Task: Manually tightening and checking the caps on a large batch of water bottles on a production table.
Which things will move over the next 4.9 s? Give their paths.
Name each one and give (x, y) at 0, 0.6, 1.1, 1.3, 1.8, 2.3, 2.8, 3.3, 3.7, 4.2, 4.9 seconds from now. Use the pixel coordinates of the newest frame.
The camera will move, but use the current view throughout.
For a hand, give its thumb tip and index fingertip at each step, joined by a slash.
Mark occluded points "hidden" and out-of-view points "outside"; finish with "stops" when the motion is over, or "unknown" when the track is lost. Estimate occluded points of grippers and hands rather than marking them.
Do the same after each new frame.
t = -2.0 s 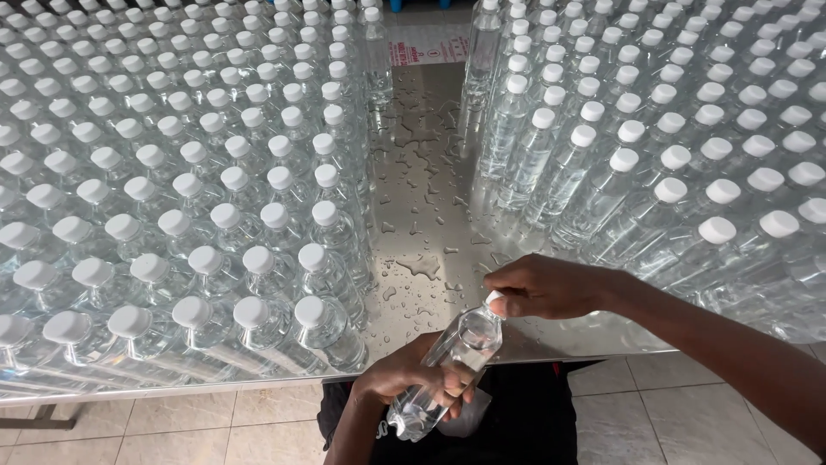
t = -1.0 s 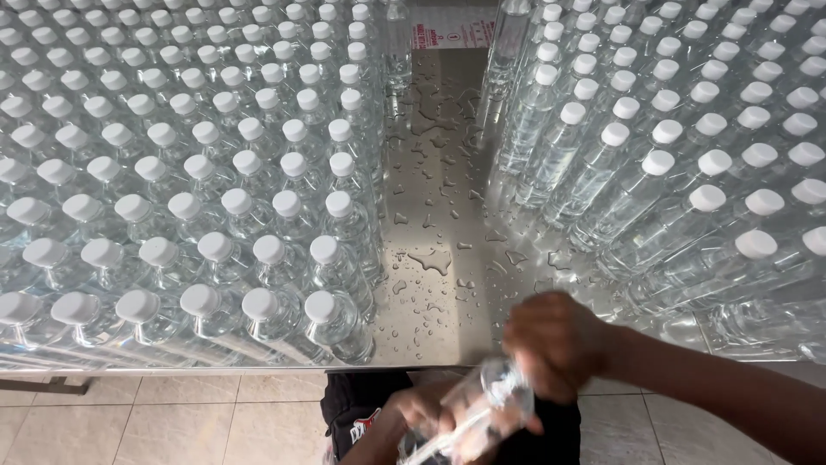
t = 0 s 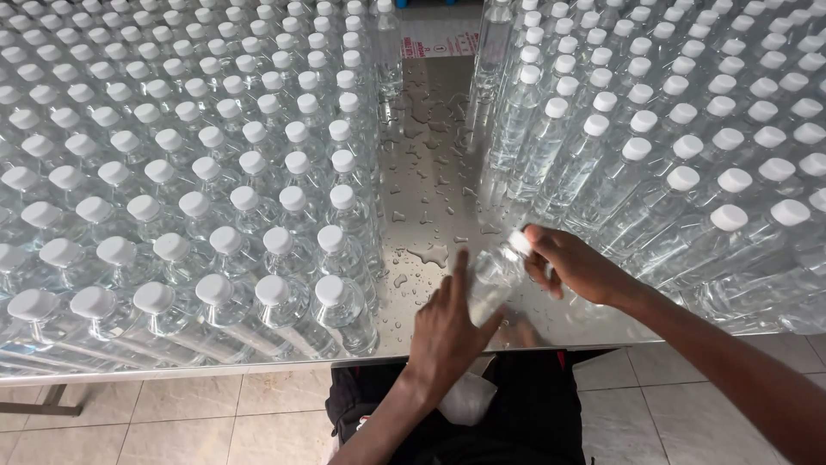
clear water bottle with white cap: (488, 284) (441, 183) (405, 67) (399, 52) (392, 61) stops
clear water bottle with white cap: (514, 123) (514, 123) (514, 123) (514, 123) (514, 123) (514, 119) (473, 190) (486, 308) (468, 292) (474, 288) (475, 295)
left hand: (504, 310)/(462, 248) (477, 305)/(422, 243) (466, 313)/(436, 269) (465, 306)/(440, 268) (462, 305)/(435, 263) (460, 313)/(441, 273) (465, 311)/(441, 263) (493, 306)/(497, 264) (450, 267)/(479, 259) (464, 264)/(489, 256) (475, 277)/(482, 274)
right hand: (530, 231)/(537, 273) (428, 204)/(448, 145) (388, 91)/(418, 68) (384, 78)/(409, 56) (391, 114)/(400, 80) (509, 83)/(532, 67) (461, 146)/(469, 129) (459, 241)/(444, 239) (489, 186)/(477, 191) (490, 184)/(485, 189) (490, 185)/(485, 190)

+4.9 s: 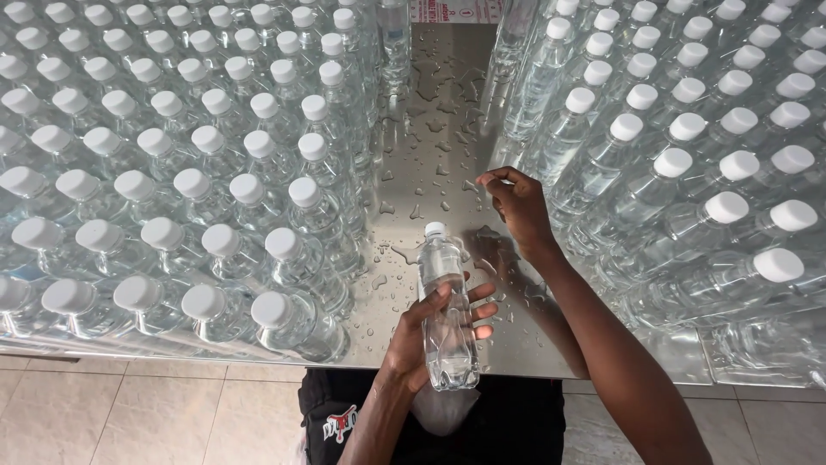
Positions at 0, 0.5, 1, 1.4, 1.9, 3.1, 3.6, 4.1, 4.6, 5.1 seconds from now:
clear water bottle with white cap: (447, 310) (442, 312) (435, 331) (416, 380) (443, 395) (431, 418) (448, 443) outside (435, 392) (477, 361)
left hand: (449, 290)/(460, 286) (446, 290)/(459, 287) (459, 346)/(465, 299) (439, 397)/(465, 347) (478, 413)/(472, 362) (445, 458)/(480, 391) outside/(485, 434) (558, 438)/(587, 431) (465, 412)/(471, 380) (468, 378)/(477, 305)
right hand: (484, 181)/(479, 185) (479, 188)/(474, 191) (483, 214)/(448, 205) (483, 307)/(455, 287) (502, 309)/(511, 310) (505, 386)/(524, 367) outside/(508, 403) outside/(522, 441) (498, 296)/(538, 326) (526, 292)/(546, 303)

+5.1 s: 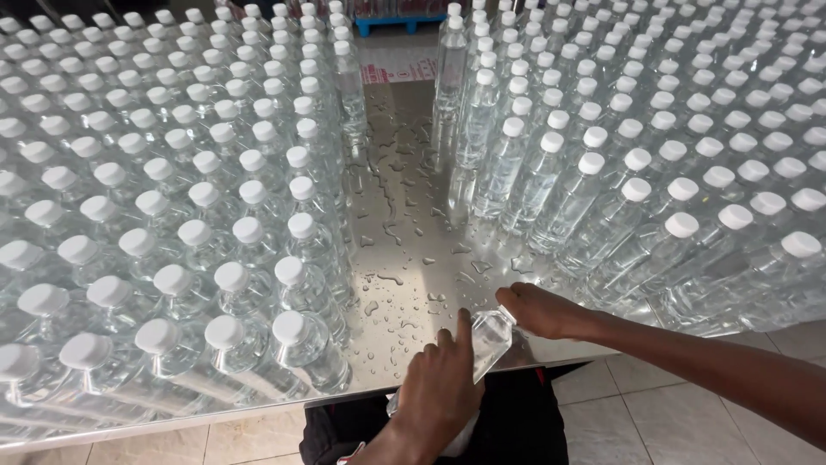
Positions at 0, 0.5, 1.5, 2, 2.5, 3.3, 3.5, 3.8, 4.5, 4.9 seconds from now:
clear water bottle with white cap: (475, 351) (456, 298) (367, 121) (355, 97) stops
clear water bottle with white cap: (479, 120) (479, 120) (479, 120) (479, 120) (472, 123) (443, 229) (468, 328) (463, 338) (458, 322) (455, 320)
left hand: (468, 379)/(463, 310) (477, 329)/(434, 265) (428, 326)/(397, 287) (425, 324)/(401, 293) (425, 327)/(406, 298) (433, 334)/(405, 288) (464, 366)/(460, 297) (474, 336)/(478, 321) (469, 311)/(464, 297) (469, 313)/(463, 299)
right hand: (503, 293)/(522, 299) (496, 269)/(492, 292) (357, 160)/(380, 128) (345, 137)/(363, 108) (470, 85)/(476, 67) (446, 189)/(446, 174) (457, 275)/(447, 258) (443, 247)/(427, 240) (462, 220)/(455, 233) (461, 221)/(454, 234)

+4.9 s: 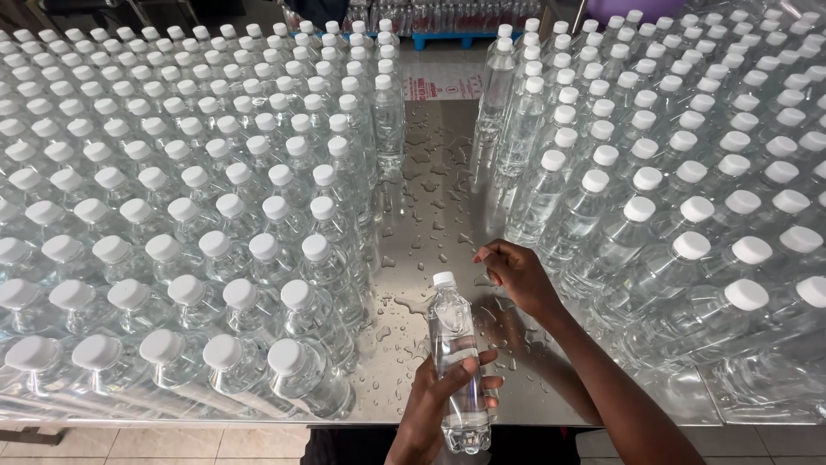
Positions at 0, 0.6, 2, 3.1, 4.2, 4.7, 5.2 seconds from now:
clear water bottle with white cap: (458, 364) (480, 362) (455, 405) (435, 371) (461, 435) (470, 443) (474, 448)
left hand: (475, 359)/(474, 339) (504, 386)/(499, 349) (474, 449)/(473, 385) (452, 364)/(468, 353) outside/(496, 440) outside/(527, 431) outside
right hand: (483, 253)/(475, 266) (497, 274)/(465, 278) (498, 346)/(539, 359) (487, 279)/(486, 292) (513, 379)/(556, 371) (533, 423)/(526, 371) (521, 373)/(546, 392)

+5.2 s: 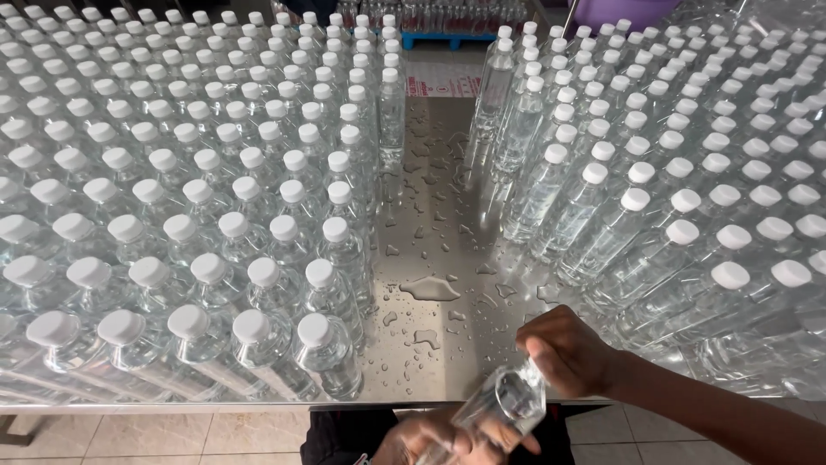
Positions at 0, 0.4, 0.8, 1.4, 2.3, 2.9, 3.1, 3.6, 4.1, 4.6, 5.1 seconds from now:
clear water bottle with white cap: (490, 413) (488, 367) (470, 290) (416, 157) (393, 140) stops
clear water bottle with white cap: (520, 125) (520, 125) (520, 125) (520, 125) (520, 125) (520, 125) (520, 125) (512, 150) (506, 238) (484, 365) (484, 349)
left hand: (418, 461)/(456, 451) (465, 403)/(473, 341) (493, 326)/(438, 266) (445, 341)/(421, 302) (447, 338)/(426, 310) (444, 339)/(426, 317) (436, 337)/(419, 312) (439, 353)/(428, 322) (465, 366)/(444, 316) (509, 358)/(516, 329) (501, 325)/(508, 322)
right hand: (531, 346)/(551, 365) (521, 325)/(546, 331) (490, 316)/(497, 257) (404, 177)/(424, 156) (443, 97)/(448, 93) (422, 78)/(421, 81) (421, 74)/(418, 83) (495, 131)/(524, 144) (504, 214)/(515, 194) (477, 269)/(453, 269) (513, 234)/(502, 245)

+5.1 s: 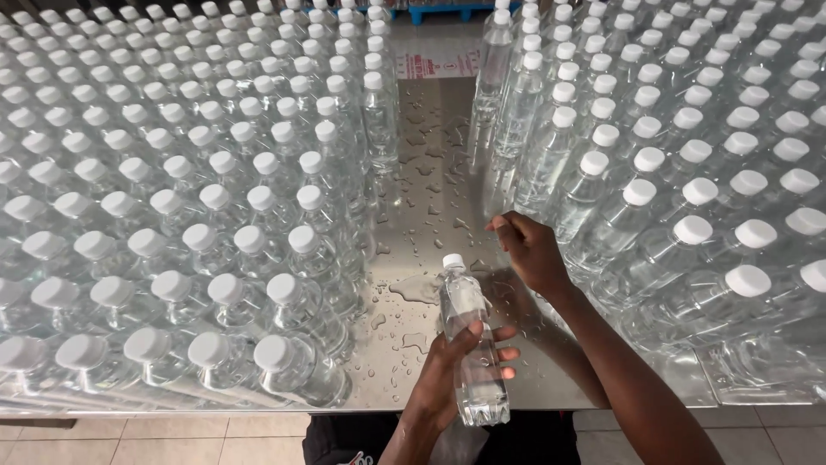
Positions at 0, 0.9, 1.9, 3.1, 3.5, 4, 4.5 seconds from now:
clear water bottle with white cap: (472, 342) (461, 346) (473, 384) (514, 464) (497, 400) (493, 333) (438, 253)
left hand: (478, 323)/(491, 318) (479, 363)/(476, 322) (482, 438)/(469, 375) outside/(523, 418) (506, 442)/(508, 385) (478, 373)/(469, 312) (456, 296)/(395, 244)
right hand: (500, 222)/(490, 233) (494, 231)/(480, 234) (506, 348)/(528, 358) (507, 444)/(557, 449) (524, 311)/(569, 348) (514, 277)/(561, 322) (433, 303)/(447, 236)

